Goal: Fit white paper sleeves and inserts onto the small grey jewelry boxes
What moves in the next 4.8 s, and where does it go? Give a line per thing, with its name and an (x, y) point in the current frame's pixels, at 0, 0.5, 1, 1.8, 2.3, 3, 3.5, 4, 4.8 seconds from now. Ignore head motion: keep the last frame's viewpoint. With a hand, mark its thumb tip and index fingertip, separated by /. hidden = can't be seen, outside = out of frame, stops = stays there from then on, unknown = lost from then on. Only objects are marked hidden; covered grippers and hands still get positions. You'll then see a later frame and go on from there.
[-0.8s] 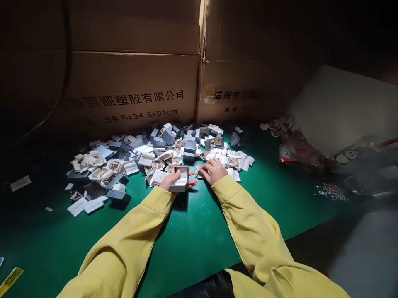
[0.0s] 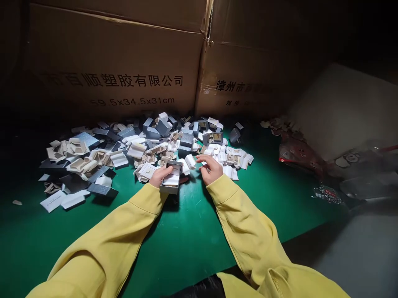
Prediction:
small grey hinged jewelry box: (171, 177) (173, 180) (172, 182) (170, 182) (175, 177) (181, 172) (183, 172) (183, 172) (179, 170)
white box insert: (190, 161) (192, 167) (189, 171) (189, 173) (191, 169) (192, 162) (187, 171) (186, 175) (183, 173)
left hand: (175, 167)/(179, 165) (178, 171)/(181, 170) (176, 172)/(181, 171) (177, 171)/(181, 172) (176, 166)/(181, 165) (179, 167)/(179, 156) (182, 170)/(179, 156) (182, 169)/(179, 157) (176, 164)/(176, 157)
right hand: (202, 168)/(194, 163) (195, 172)/(189, 159) (190, 178)/(185, 166) (190, 181)/(183, 166) (191, 176)/(190, 164) (188, 170)/(190, 160) (184, 180)/(185, 168) (183, 184)/(183, 169) (189, 177)/(182, 173)

